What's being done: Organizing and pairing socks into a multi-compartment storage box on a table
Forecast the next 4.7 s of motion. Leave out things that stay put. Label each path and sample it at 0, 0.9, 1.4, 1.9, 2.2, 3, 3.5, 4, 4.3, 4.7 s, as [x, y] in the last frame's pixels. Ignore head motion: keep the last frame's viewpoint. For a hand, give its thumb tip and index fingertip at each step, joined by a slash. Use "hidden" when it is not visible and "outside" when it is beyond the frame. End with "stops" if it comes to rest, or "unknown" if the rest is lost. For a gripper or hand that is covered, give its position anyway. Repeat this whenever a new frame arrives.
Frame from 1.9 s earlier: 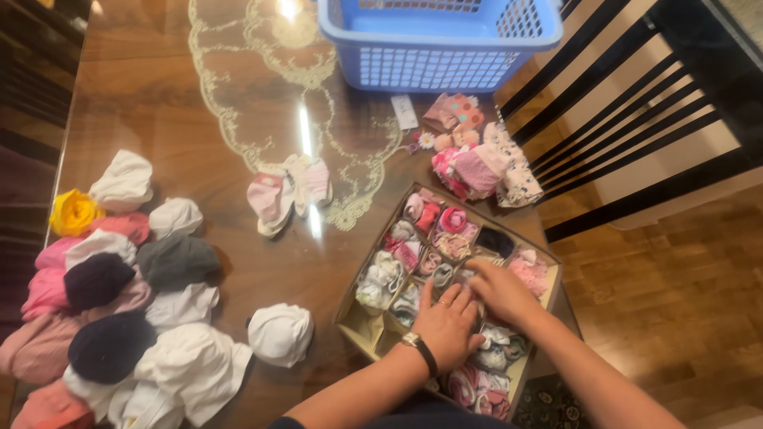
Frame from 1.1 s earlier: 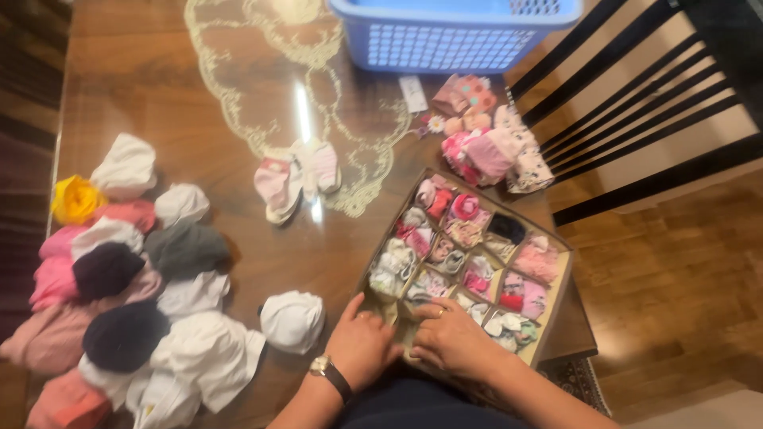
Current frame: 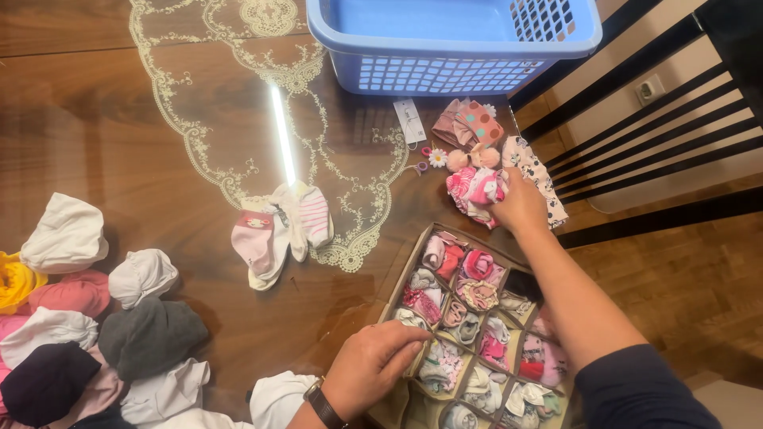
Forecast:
pink and white sock bundle: [484, 186] [469, 183] [485, 193] [538, 196] [546, 312] [471, 414] outside outside outside outside
left hand: [419, 346]/[429, 339] [408, 334]/[418, 326] [409, 336]/[419, 327] [404, 313]/[410, 290] [476, 297]/[460, 236] outside/[467, 375] outside/[484, 398] outside outside outside
right hand: [475, 204]/[504, 180] [443, 192]/[486, 168] [481, 211]/[488, 184] [549, 211]/[544, 182] [548, 333]/[522, 301] outside/[498, 369] outside/[459, 385] outside/[448, 409] outside outside/[410, 419]

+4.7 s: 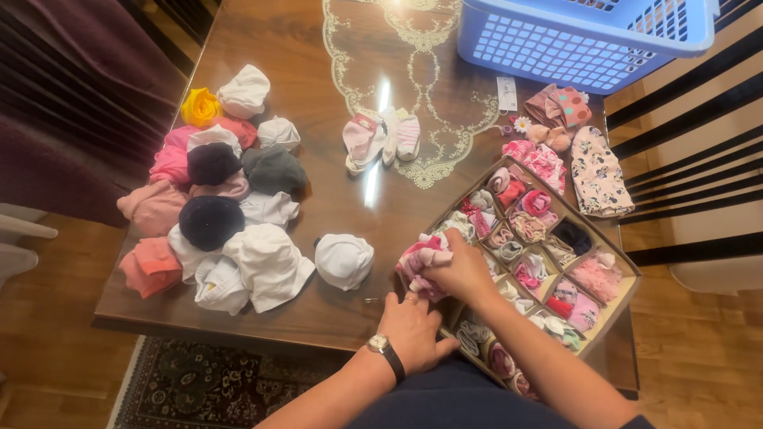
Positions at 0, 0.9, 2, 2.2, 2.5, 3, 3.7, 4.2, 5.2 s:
pink and white sock bundle: [426, 265] [409, 257] [430, 261] stops
pink patterned ruffled socks: [535, 163] [535, 163] [535, 163] [534, 165] [542, 157] [479, 253] [524, 278] [450, 320] [443, 309]
left hand: [459, 341]/[434, 319] [454, 347]/[438, 316] [455, 316]/[441, 309] [458, 306]/[456, 292] [471, 272]/[476, 259] [499, 259]/[494, 227] [466, 330]/[453, 327] [434, 344]/[430, 315] [432, 336]/[433, 324]
right hand: [423, 270]/[443, 254] [406, 268]/[424, 250] [558, 168]/[575, 164] [541, 177]/[564, 188] [552, 170]/[553, 162] [488, 264]/[496, 243] [543, 273]/[538, 257] [456, 324]/[455, 306] [448, 312]/[458, 307]

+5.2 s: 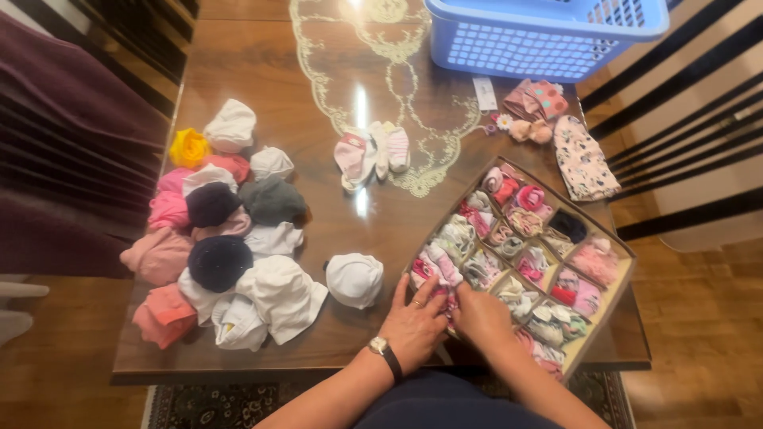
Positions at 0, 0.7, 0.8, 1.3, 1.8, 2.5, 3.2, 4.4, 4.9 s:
pink and white sock bundle: [434, 267] [415, 275] [415, 272] [413, 279] stops
pale pink sock with dark pink cuff: [351, 156] [351, 156] [351, 156] [351, 156] [301, 174] [339, 216] stops
white frilled sock: [365, 169] [365, 169] [365, 169] [365, 169] [365, 169] [334, 168] [318, 165] [314, 153] [322, 137]
pale yellow sock: hidden hidden hidden [342, 106] [342, 106] [342, 106] [342, 106] [335, 87] [281, 105]
pink and white striped sock: [398, 149] [398, 149] [398, 149] [398, 149] [398, 149] [372, 135] [400, 136] hidden [347, 70]
left hand: [445, 332]/[444, 320] [408, 310]/[411, 309] [382, 295]/[388, 292] [300, 181]/[297, 179] [291, 161]/[290, 165] [314, 169]/[302, 161] [306, 160]/[303, 166] [314, 171]/[303, 166] [307, 175]/[306, 168]
right hand: [457, 306]/[466, 300] [416, 253]/[417, 265] [400, 239]/[401, 248] [332, 168]/[337, 163] [330, 174]/[334, 178] [348, 136]/[357, 130] [405, 134]/[412, 127] [377, 119]/[381, 112] [319, 166]/[325, 161]

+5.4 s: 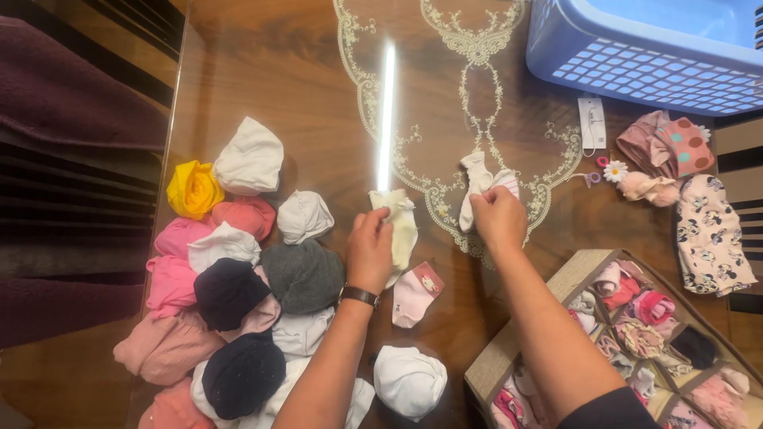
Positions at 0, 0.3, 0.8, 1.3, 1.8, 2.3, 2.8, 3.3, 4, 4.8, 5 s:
pale pink sock with dark pink cuff: [415, 294] [415, 294] [415, 294] [415, 294] [415, 294] [415, 294] [407, 293] [403, 261] [400, 239] [413, 229] [413, 229]
cream sock: [475, 186] [472, 191] [397, 231] [399, 230] [394, 262] stops
pink and white striped sock: [507, 185] [507, 185] [507, 185] [520, 193] [433, 245] [387, 238] [391, 238] [388, 234] hidden hidden hidden
left hand: [388, 227]/[387, 213] [383, 233]/[369, 213] [360, 220]/[365, 216] [386, 239]/[372, 215] [414, 249]/[415, 236] [384, 265]/[372, 257] [385, 250]/[358, 233] [370, 240]/[365, 232] [383, 241]/[367, 234] [407, 301]/[383, 270] [449, 343]/[433, 310]
right hand: [472, 199]/[483, 206] [468, 204]/[481, 206] [402, 233]/[411, 234] [508, 208]/[533, 208] [426, 258]/[428, 237] [390, 213]/[388, 190] [413, 276]/[420, 259] [414, 259]/[401, 242] [400, 220]/[412, 205] outside outside

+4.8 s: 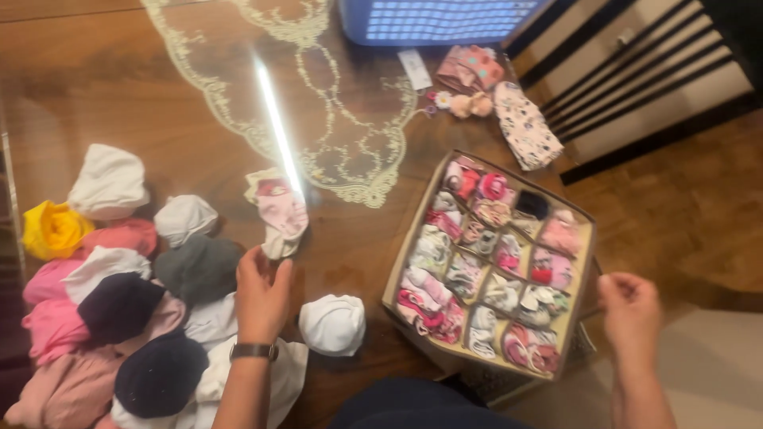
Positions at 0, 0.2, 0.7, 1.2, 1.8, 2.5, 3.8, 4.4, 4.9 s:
brown compartment storage box: [491, 265] [491, 265] [491, 267] [470, 239] [470, 242] [468, 235] [470, 229] [476, 240] [473, 239]
pink cloth with black cartoon print: [526, 126] [526, 126] [526, 126] [526, 126] [512, 127] [526, 148] [547, 171] stops
left hand: [286, 264]/[261, 249] [336, 284]/[318, 265] [420, 288]/[407, 274] [412, 289]/[396, 268] [403, 286]/[392, 282] [403, 279]/[389, 273] [466, 321]/[406, 279] [459, 337]/[435, 306] [438, 332]/[408, 319]
right hand: [606, 279]/[615, 277] [575, 309]/[584, 301] [570, 281]/[568, 261] [544, 203]/[536, 193] [514, 139]/[527, 133] [527, 161]/[547, 152] [540, 249]/[547, 219] [488, 322]/[476, 300] [446, 321]/[440, 307]

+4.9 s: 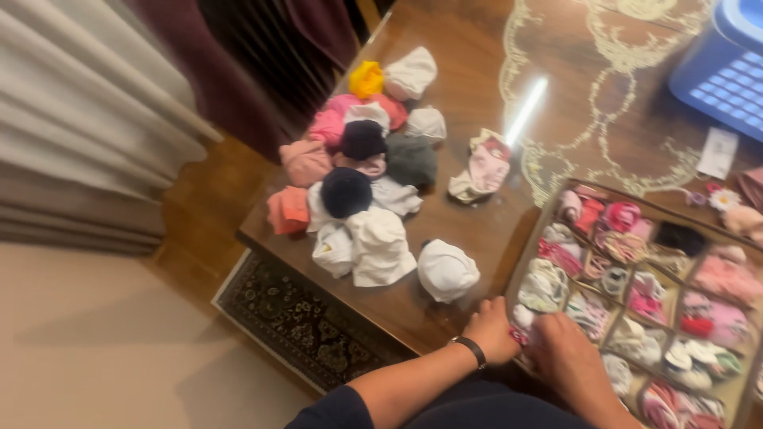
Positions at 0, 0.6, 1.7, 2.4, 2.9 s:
brown compartment storage box: [638, 304] [613, 299] stops
round navy rolled cloth: [346, 192] [346, 192] [405, 195] [430, 190] [444, 201]
left hand: [521, 342]/[504, 312] [515, 339]/[499, 311] [414, 225]/[420, 203] [436, 237]/[447, 237] [479, 258]/[488, 246]
right hand: [531, 351]/[539, 335] [532, 349]/[544, 313] [531, 366]/[531, 350] [531, 373]/[533, 354] outside

